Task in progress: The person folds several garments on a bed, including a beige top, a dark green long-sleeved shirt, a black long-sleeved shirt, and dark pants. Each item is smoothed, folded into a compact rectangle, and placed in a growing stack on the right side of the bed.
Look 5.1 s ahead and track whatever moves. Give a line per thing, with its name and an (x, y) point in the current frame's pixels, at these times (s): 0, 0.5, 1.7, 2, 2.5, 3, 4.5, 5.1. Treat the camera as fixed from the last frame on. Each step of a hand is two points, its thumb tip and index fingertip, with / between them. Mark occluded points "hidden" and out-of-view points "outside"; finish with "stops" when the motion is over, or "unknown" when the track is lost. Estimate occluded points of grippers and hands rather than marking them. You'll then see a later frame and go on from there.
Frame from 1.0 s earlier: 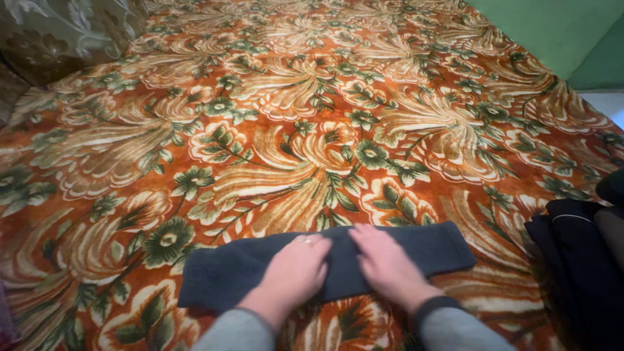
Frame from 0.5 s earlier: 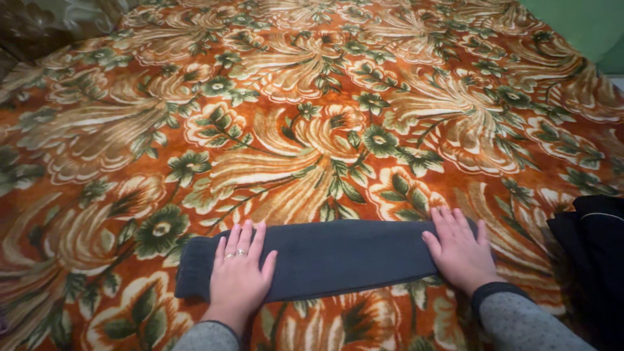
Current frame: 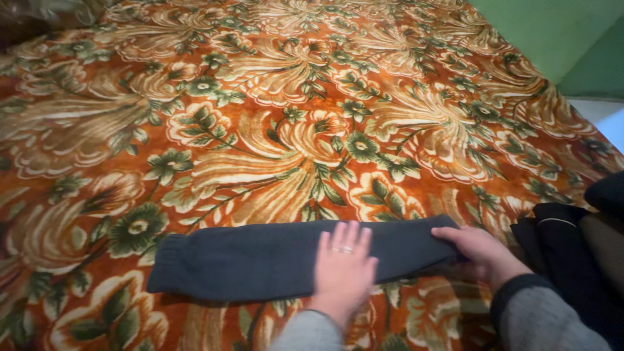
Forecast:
dark gray pants: (302, 259) (262, 263) (218, 271) (182, 260) (162, 272) (189, 268) outside outside
left hand: (376, 258)/(367, 226) (343, 279)/(323, 242) (260, 221)/(292, 233) (164, 223)/(214, 235) (182, 243)/(177, 253) (177, 250)/(190, 256) outside outside
right hand: (435, 231)/(434, 233) (332, 227)/(327, 225) (294, 220)/(298, 216) (173, 240)/(216, 213) (203, 226)/(207, 206) (239, 246)/(265, 238) outside outside

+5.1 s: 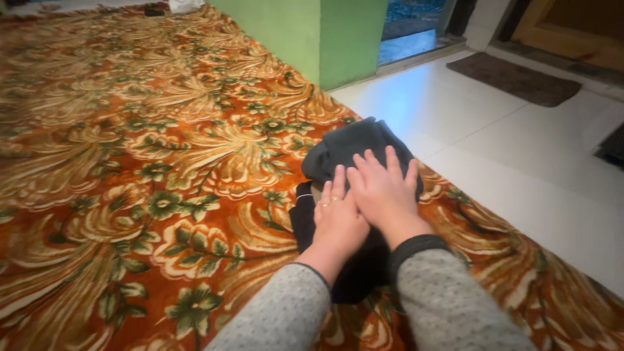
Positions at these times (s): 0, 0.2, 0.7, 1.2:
left hand: (370, 204)/(359, 172) (361, 196)/(339, 166) (175, 202)/(144, 154) outside
right hand: (356, 171)/(361, 153) (360, 167)/(368, 147) (260, 166)/(295, 112) outside

